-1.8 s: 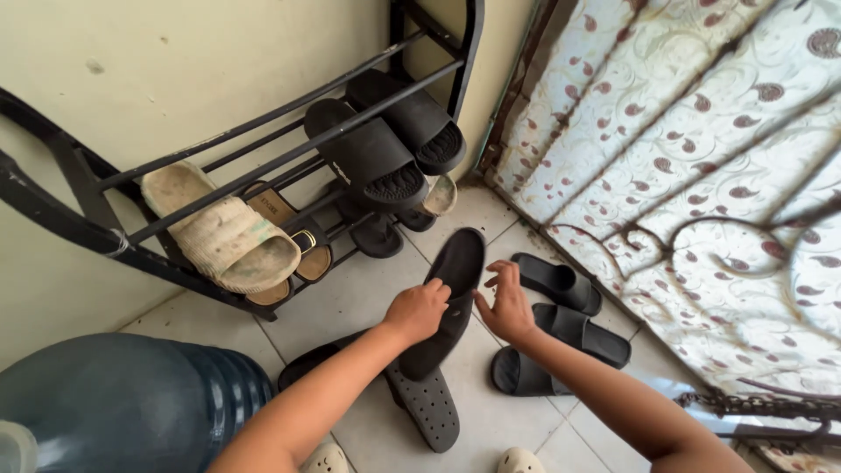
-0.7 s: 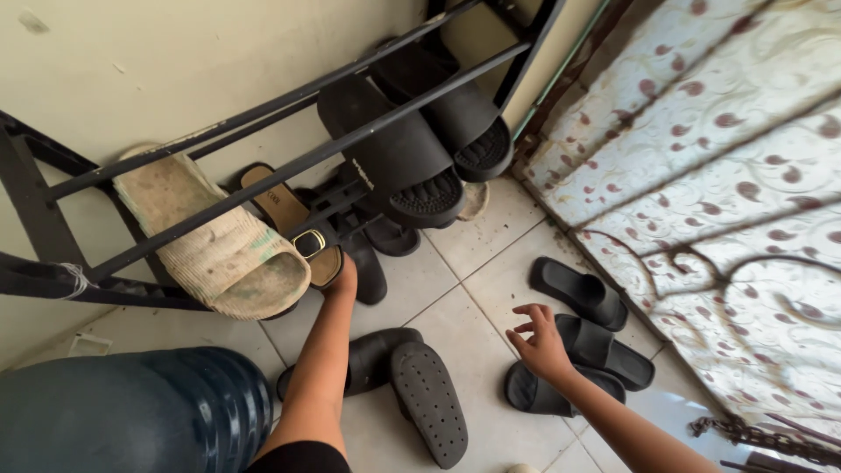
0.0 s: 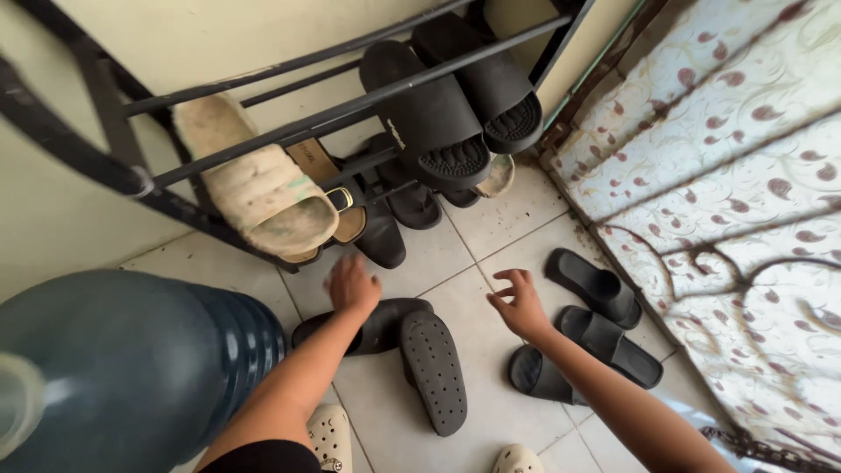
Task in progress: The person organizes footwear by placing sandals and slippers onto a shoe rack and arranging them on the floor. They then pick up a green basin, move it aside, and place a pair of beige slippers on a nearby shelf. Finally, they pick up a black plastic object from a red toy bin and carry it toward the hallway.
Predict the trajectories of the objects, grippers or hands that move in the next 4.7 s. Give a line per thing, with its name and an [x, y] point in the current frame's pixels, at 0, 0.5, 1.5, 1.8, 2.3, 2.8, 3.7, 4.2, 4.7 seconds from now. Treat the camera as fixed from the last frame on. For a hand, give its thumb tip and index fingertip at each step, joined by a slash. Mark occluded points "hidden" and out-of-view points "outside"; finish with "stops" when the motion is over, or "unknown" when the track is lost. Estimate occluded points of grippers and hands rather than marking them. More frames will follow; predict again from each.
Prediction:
black leather loafer: [371, 327] [371, 313] [344, 271] [343, 267] [332, 264] stops
thick black slide sandal: [434, 372] [434, 372] [434, 372] [434, 372] [434, 372] [376, 418] [497, 245] [497, 175] [464, 196]
left hand: [374, 276]/[358, 259] [378, 306]/[372, 302] [329, 244]/[322, 238] [321, 231]/[307, 221] [372, 290]/[356, 284] [358, 367]/[356, 355] [443, 305]/[447, 282] [392, 216]/[405, 212] [320, 226]/[344, 242]
right hand: [489, 295]/[497, 277] [470, 301]/[476, 282] [472, 301]/[478, 286] [475, 304]/[482, 290] [440, 306]/[444, 292] [448, 313]/[450, 299] [472, 303]/[465, 299] [526, 251]/[517, 247] [536, 247]/[515, 236]

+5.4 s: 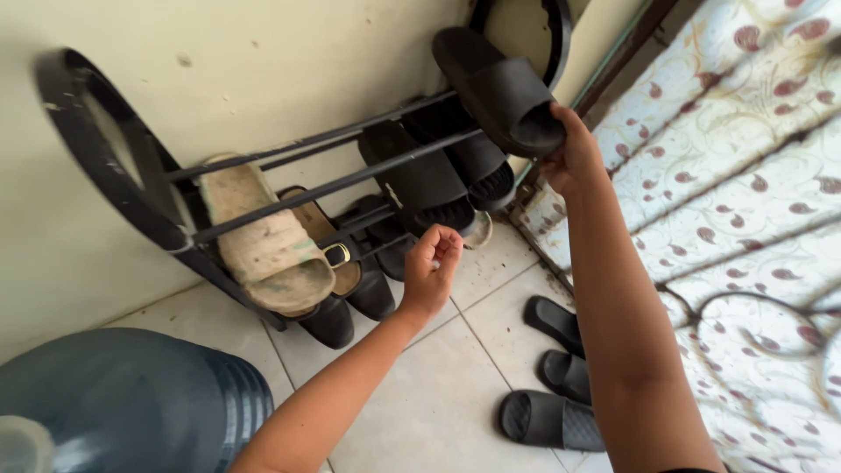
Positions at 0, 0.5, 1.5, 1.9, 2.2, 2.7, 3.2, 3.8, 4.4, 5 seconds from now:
thick black slide sandal: [555, 422] [555, 422] [550, 411] [558, 283] [571, 154] [430, 117] [426, 112] [440, 118] stops
dirty cream ribbed slide: [264, 239] [264, 239] [264, 239] [264, 239] [264, 239] [264, 239] [264, 239] [264, 238] [440, 295] [405, 238]
left hand: [461, 240]/[460, 247] [488, 273]/[486, 272] [511, 299]/[510, 301] [490, 274]/[485, 266] [466, 247]/[460, 234] [432, 212]/[422, 192] [444, 227]/[439, 212] [410, 302]/[416, 304] [399, 313]/[396, 307] [401, 294]/[401, 282]
right hand: [558, 104]/[554, 121] [607, 264]/[607, 263] [530, 406]/[548, 396] [583, 294]/[579, 274] [591, 219]/[572, 179] [453, 100]/[422, 78] [422, 177]/[411, 140] [322, 280]/[321, 286] [508, 297]/[496, 299] [448, 251]/[440, 253]

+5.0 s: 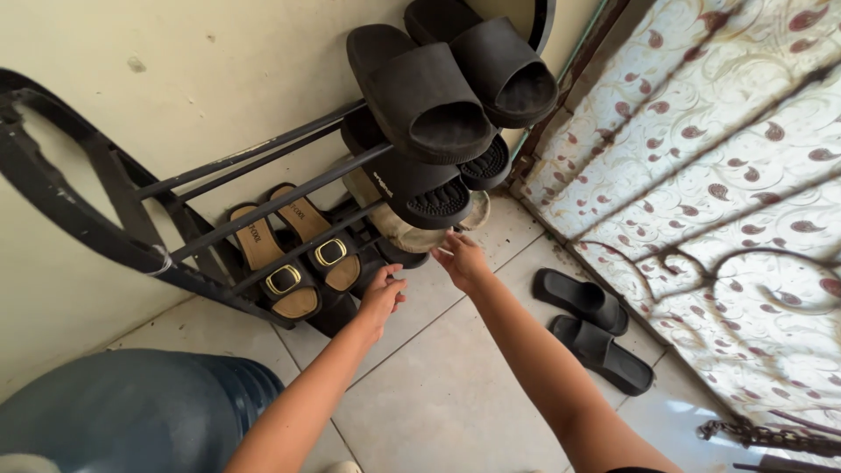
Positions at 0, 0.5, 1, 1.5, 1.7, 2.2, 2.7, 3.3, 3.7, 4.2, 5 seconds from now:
slim black slide sandal: [601, 353] [601, 353] [580, 349] [507, 313] [504, 314] [504, 314] [505, 318] [469, 353] [336, 321] [229, 192] [253, 233]
slim black slide sandal: [580, 301] [580, 301] [580, 301] [580, 301] [580, 301] [554, 281] [532, 286] [475, 291] [345, 228] [295, 160] [315, 190]
left hand: [404, 282]/[402, 270] [438, 288]/[436, 279] [480, 302]/[481, 298] [481, 302]/[483, 300] [469, 304]/[470, 301] [459, 306]/[461, 303] [446, 305]/[448, 302] [361, 243]/[360, 245] [270, 266]/[265, 259] [287, 248]/[270, 236] [377, 224]/[377, 214]
right hand: [448, 233]/[440, 236] [528, 277]/[533, 270] [570, 348]/[577, 356] [519, 331]/[507, 317] [549, 305]/[536, 289] [554, 304]/[559, 299] [506, 331]/[506, 318] [497, 361]/[490, 332] [363, 330]/[357, 286] [265, 241]/[281, 199] [480, 267]/[482, 250]

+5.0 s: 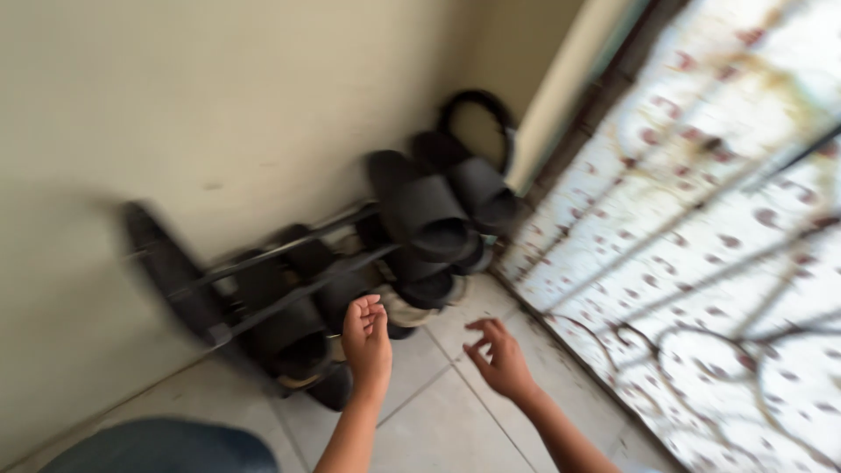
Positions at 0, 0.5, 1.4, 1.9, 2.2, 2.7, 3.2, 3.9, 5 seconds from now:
left hand: [381, 308]/[381, 300] [531, 344]/[528, 335] outside unknown
right hand: [464, 345]/[466, 331] [564, 278]/[571, 259] outside unknown

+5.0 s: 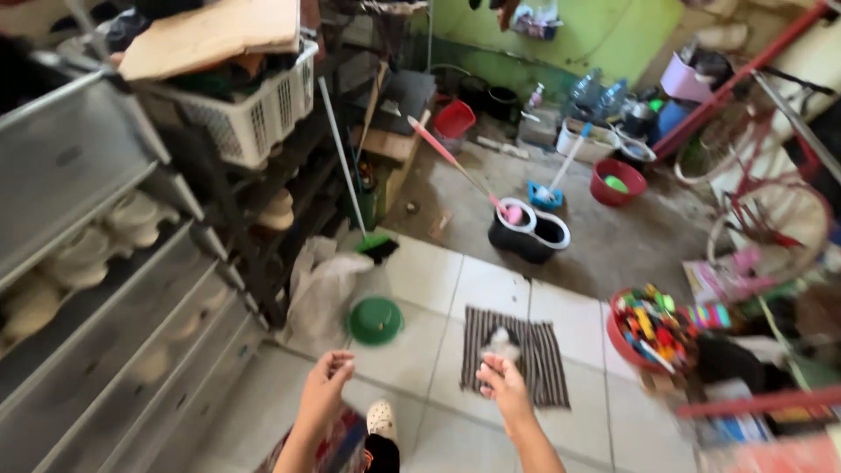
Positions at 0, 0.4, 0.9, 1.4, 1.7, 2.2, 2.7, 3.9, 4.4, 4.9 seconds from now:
green plastic basin: [374, 321] [374, 321] [374, 321] [383, 326] [406, 322] [445, 258] [476, 222] [498, 228] [639, 289] [693, 347]
clear plastic container: [373, 282] [373, 282] [373, 282] [374, 281] [384, 277] [395, 283] [397, 272] [445, 221] hidden hidden
left hand: [351, 366]/[353, 358] [381, 271]/[381, 272] [371, 308]/[368, 311] [371, 307]/[360, 295] [384, 302]/[374, 280] [387, 296]/[380, 298] [393, 289]/[395, 294] [457, 240]/[449, 225] [591, 254]/[591, 257] [665, 321]/[659, 312]
right hand: [487, 368]/[486, 358] [443, 296]/[446, 295] [408, 312]/[414, 310] [404, 315]/[402, 312] [432, 316]/[427, 310] [468, 265]/[471, 260] [491, 243]/[491, 243] [522, 254]/[521, 250] [655, 335]/[651, 330] [711, 393]/[721, 392]

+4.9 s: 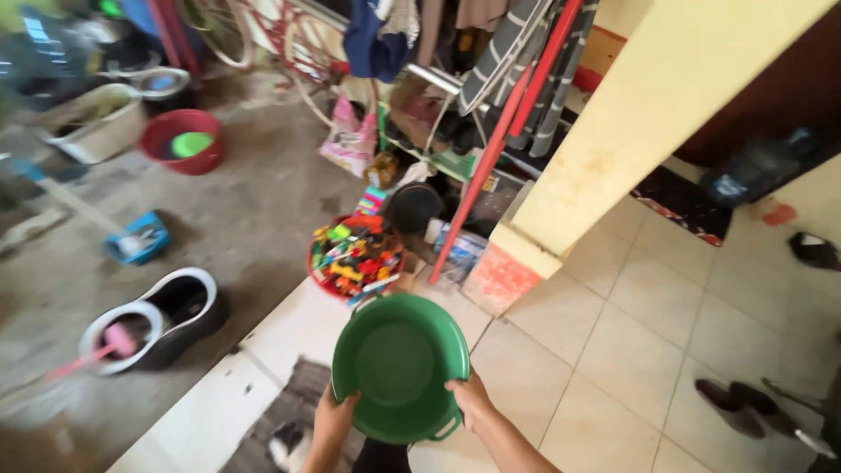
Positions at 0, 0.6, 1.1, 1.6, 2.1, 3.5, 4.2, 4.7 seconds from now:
green plastic basin: [399, 367] [446, 316] [446, 329] [443, 297] [443, 297] [443, 297] hidden hidden
tan slide slipper: [409, 273] [409, 273] [409, 273] [409, 273] [416, 277] [354, 269] [276, 207] [205, 118]
left hand: [357, 390]/[345, 373] [399, 293]/[395, 293] [400, 294]/[397, 294] [392, 288]/[389, 288] [382, 292]/[380, 292] [328, 291]/[325, 299] [259, 241]/[254, 250] [179, 130]/[166, 135]
right hand: [449, 384]/[451, 359] [477, 311]/[478, 307] [468, 310]/[470, 308] [433, 278]/[433, 269] [414, 299]/[413, 295] [367, 270]/[366, 270] [285, 201]/[283, 198] [220, 107]/[220, 99]

